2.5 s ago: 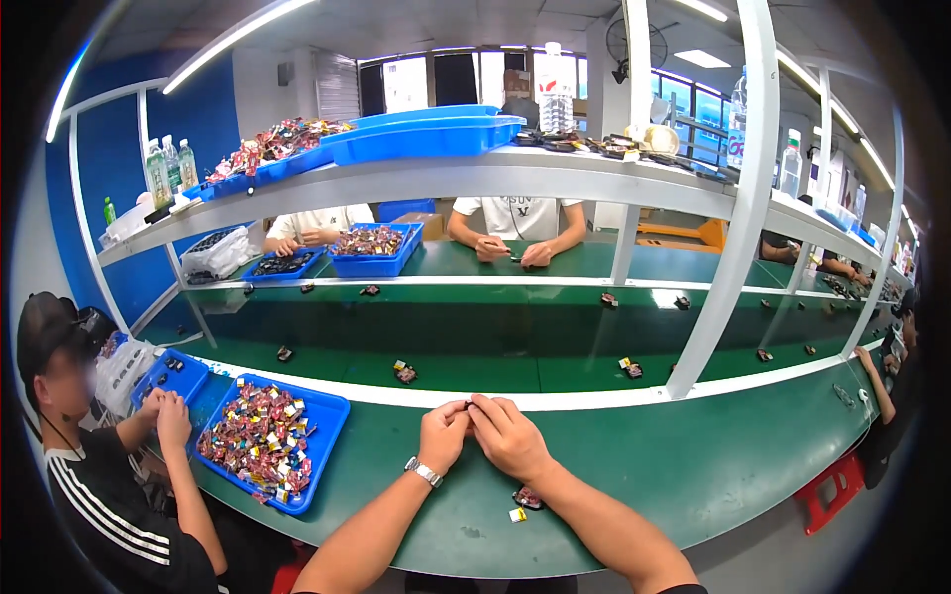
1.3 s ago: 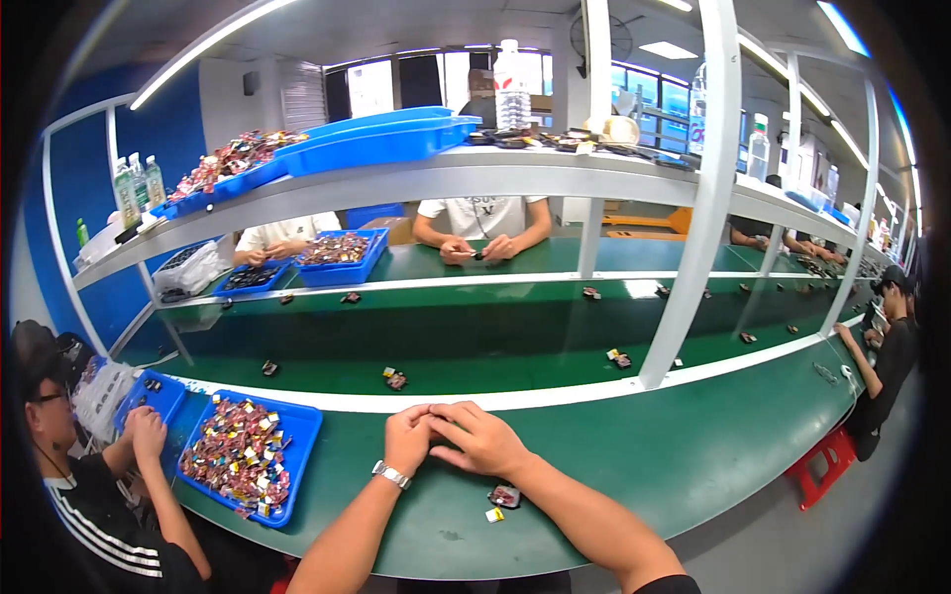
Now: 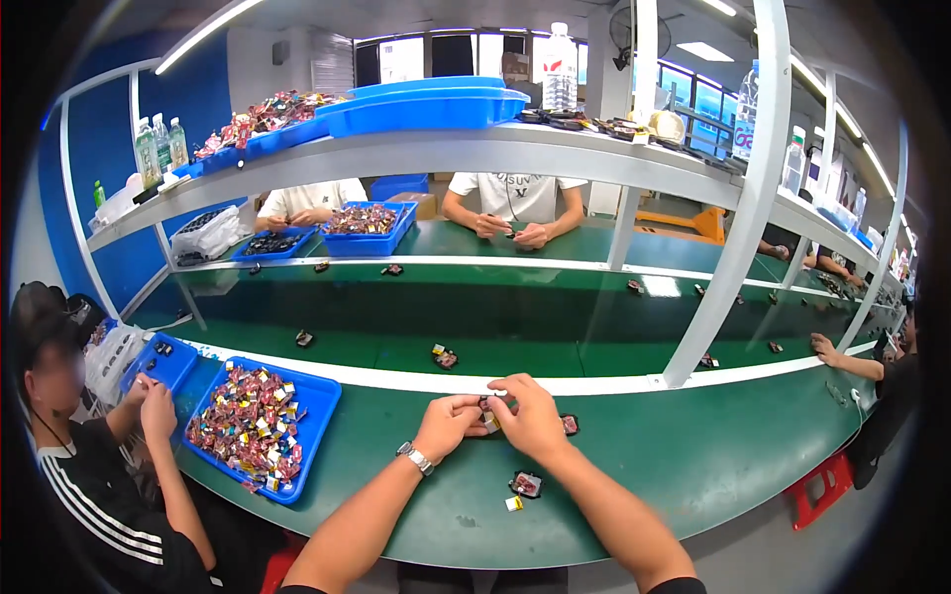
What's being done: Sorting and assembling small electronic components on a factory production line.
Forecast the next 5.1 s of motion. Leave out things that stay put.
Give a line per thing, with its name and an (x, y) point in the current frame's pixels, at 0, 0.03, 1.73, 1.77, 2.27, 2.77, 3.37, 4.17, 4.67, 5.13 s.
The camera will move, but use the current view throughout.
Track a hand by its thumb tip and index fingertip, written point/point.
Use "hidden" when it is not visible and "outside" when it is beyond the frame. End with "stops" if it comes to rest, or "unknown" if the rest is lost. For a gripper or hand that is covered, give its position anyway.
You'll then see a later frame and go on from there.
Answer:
small black electronic module: (489, 410) (488, 411) (468, 400) (468, 399) (484, 398) (487, 399) (485, 403) (491, 404) (540, 118) hidden
small black module with circuit board and battery: (444, 356) (444, 356) (444, 356) (444, 356) (444, 356) (444, 356) (444, 356) (444, 356) (444, 356) (546, 357)
right hand: (500, 407)/(500, 388) (492, 404)/(493, 391) (479, 422)/(476, 401) (478, 422)/(476, 401) (488, 409)/(489, 398) (491, 407)/(492, 404) (487, 413)/(485, 406) (491, 414)/(494, 395) (543, 128)/(550, 115) (551, 354)/(571, 341)

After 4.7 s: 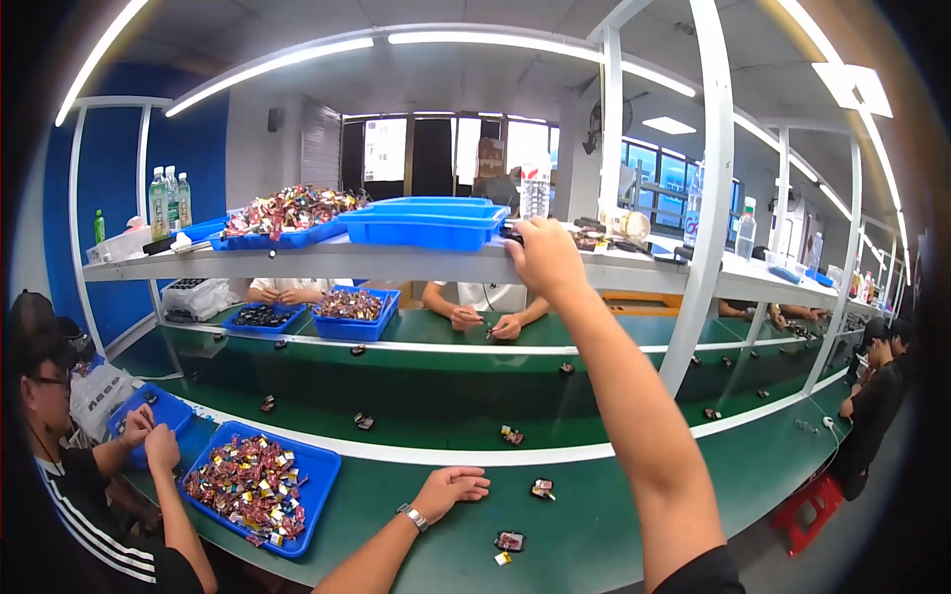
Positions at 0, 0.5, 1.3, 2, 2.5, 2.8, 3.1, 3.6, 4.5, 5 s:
small black module with circuit board and battery: (511, 435) (520, 432) (464, 489) (479, 483) (474, 478) (477, 482) (477, 480) (477, 479) (480, 470) (475, 468)
left hand: (473, 479)/(480, 474) (475, 481)/(484, 478) (453, 469)/(469, 472) (465, 478)/(470, 471) (464, 488)/(472, 468) (464, 487)/(472, 472) (461, 484)/(469, 470) (459, 481)/(468, 469) stops
right hand: (513, 242)/(519, 230) (523, 430)/(540, 417) (476, 498)/(468, 460) (482, 490)/(479, 484) (475, 489)/(474, 484) (476, 494)/(473, 488) (473, 488)/(471, 483) (471, 487)/(468, 480) stops

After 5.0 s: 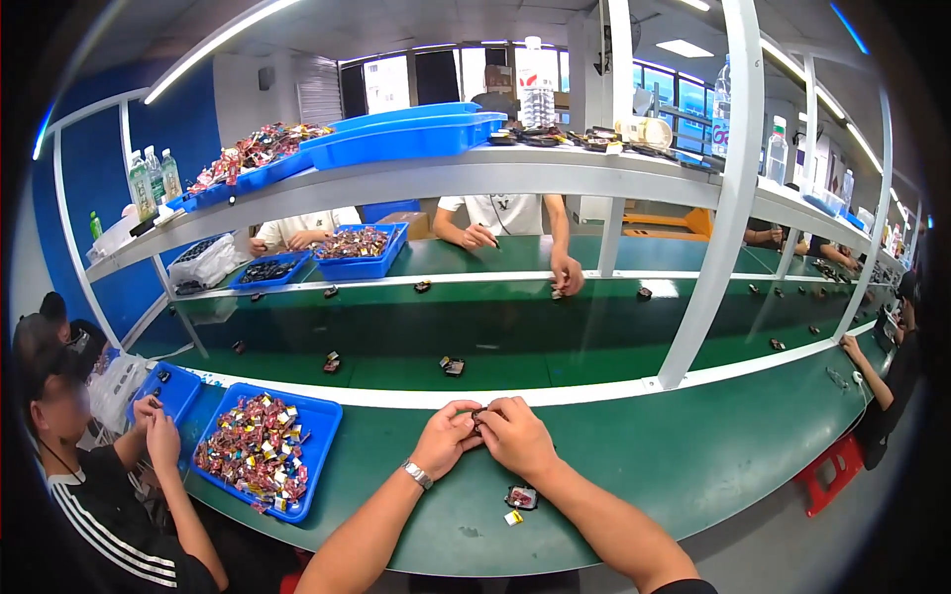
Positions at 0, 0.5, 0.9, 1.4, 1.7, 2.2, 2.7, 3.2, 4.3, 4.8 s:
small black module with circuit board and battery: (478, 420) (468, 422) (477, 420) (473, 407) (533, 391) (635, 357) stops
small black module with circuit board and battery: (452, 365) (452, 365) (452, 365) (452, 365) (452, 365) (480, 374) (483, 443) (478, 431) (494, 429) (490, 427)
left hand: (471, 420)/(478, 407) (473, 422)/(476, 407) (473, 421)/(478, 408) (468, 412)/(468, 395) (470, 413)/(474, 399) (448, 403)/(452, 399) (476, 420)/(489, 411) (475, 424)/(484, 413) stops
right hand: (484, 426)/(482, 418) (482, 425)/(482, 417) (485, 425)/(484, 417) (495, 407)/(494, 390) (538, 367)/(550, 356) (485, 380)/(504, 358) (500, 448)/(490, 405) (492, 439)/(490, 430) (486, 438)/(484, 431) (484, 438)/(480, 430)

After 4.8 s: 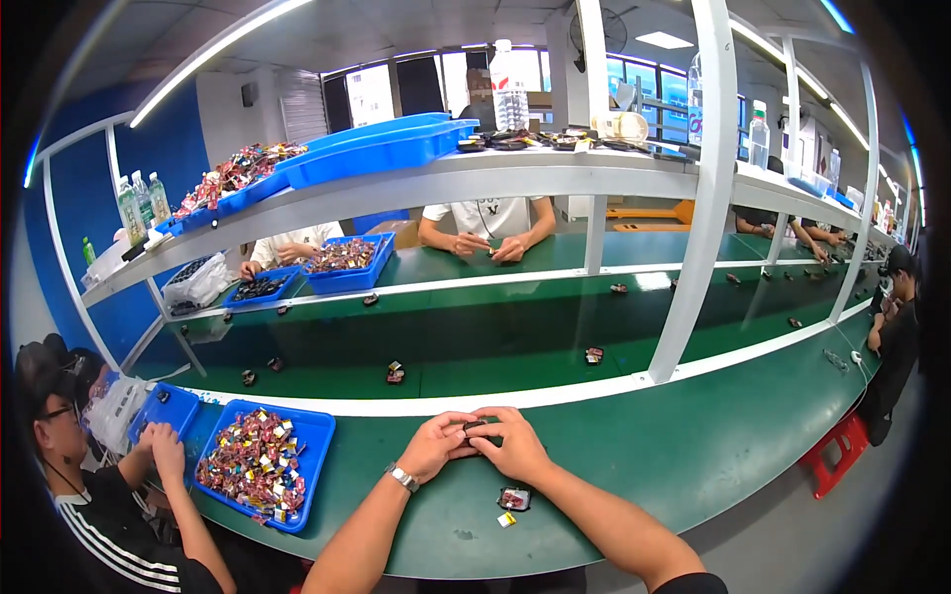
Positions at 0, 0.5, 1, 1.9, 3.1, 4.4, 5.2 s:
small black module with circuit board and battery: (473, 431) (465, 429) (462, 430) (460, 432) (523, 368) stops
small black module with circuit board and battery: (395, 373) (395, 373) (395, 373) (395, 373) (439, 367) (455, 435) (459, 432)
left hand: (464, 431)/(473, 420) (462, 429)/(471, 419) (463, 429)/(472, 416) (466, 428)/(473, 417) (428, 407)/(431, 401) (464, 426)/(474, 413) (468, 429)/(474, 414)
right hand: (475, 442)/(470, 434) (474, 439)/(468, 430) (479, 434)/(476, 427) (477, 432)/(479, 431) (440, 379)/(466, 360) (479, 435)/(476, 423) (481, 433)/(477, 428)

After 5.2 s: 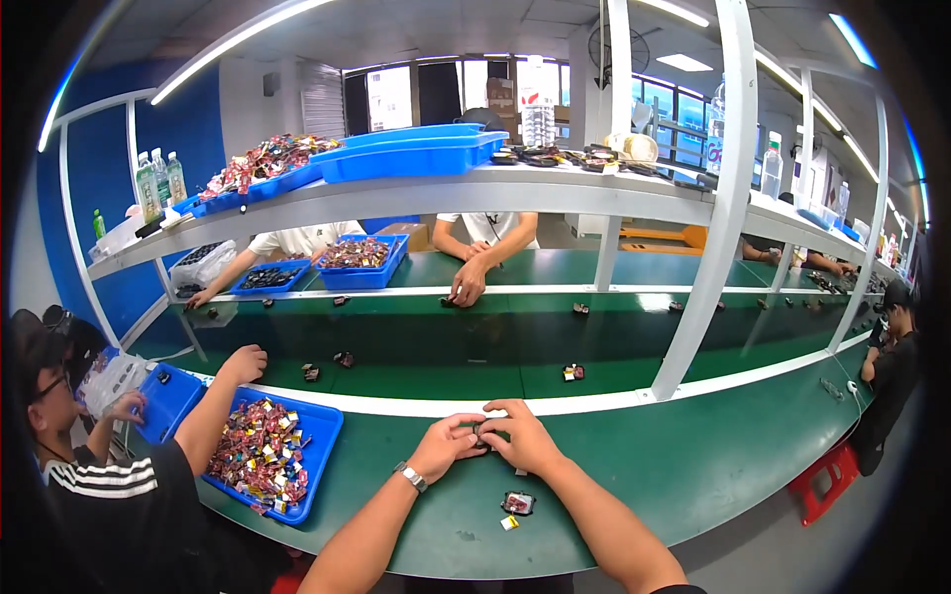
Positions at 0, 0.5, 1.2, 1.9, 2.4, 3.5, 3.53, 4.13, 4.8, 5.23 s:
small black module with circuit board and battery: (480, 432) (481, 439) (477, 435) (475, 431) (475, 432) (475, 428) (475, 428) (524, 401) (568, 375) (568, 375)
small black module with circuit board and battery: (343, 359) (343, 359) (343, 359) (343, 359) (343, 359) (343, 359) (343, 359) (343, 359) (346, 371) (435, 451)
left hand: (475, 433)/(482, 419) (477, 440)/(487, 426) (472, 435)/(483, 423) (472, 434)/(477, 420) (470, 432)/(478, 419) (466, 431)/(473, 416) (467, 431)/(473, 416) (446, 412)/(451, 407) (429, 405)/(427, 404) (473, 430)/(488, 424)
right hand: (488, 438)/(485, 432) (485, 447)/(483, 443) (481, 441)/(478, 434) (481, 440)/(478, 432) (482, 436)/(479, 426) (477, 441)/(476, 429) (476, 441)/(475, 429) (505, 378)/(519, 366) (449, 388)/(453, 358) (493, 449)/(483, 424)

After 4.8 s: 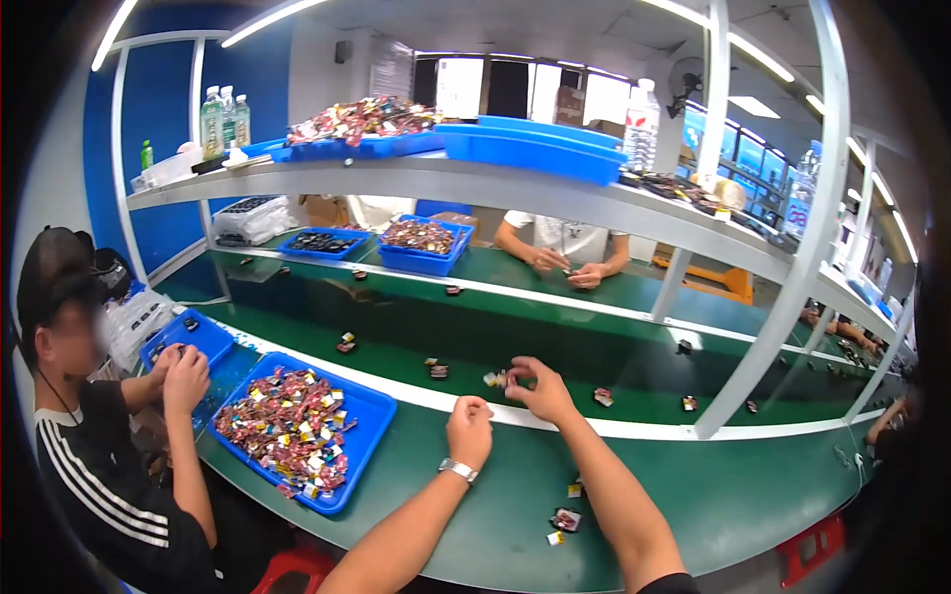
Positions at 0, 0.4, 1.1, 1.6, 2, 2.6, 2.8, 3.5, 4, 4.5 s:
small black module with circuit board and battery: (510, 380) (576, 461) (583, 450) (588, 453) (589, 453) (589, 449) (596, 448) (589, 447) stops
left hand: (486, 406)/(484, 405) (529, 439)/(542, 435) (530, 451)/(539, 433) (529, 450)/(540, 435) (528, 444)/(538, 434) stops
right hand: (509, 393)/(517, 363) (547, 461)/(543, 436) (540, 458)/(540, 452) (540, 461)/(539, 454) (539, 455)/(537, 448) (535, 454)/(533, 443) (539, 452)/(537, 441) stops

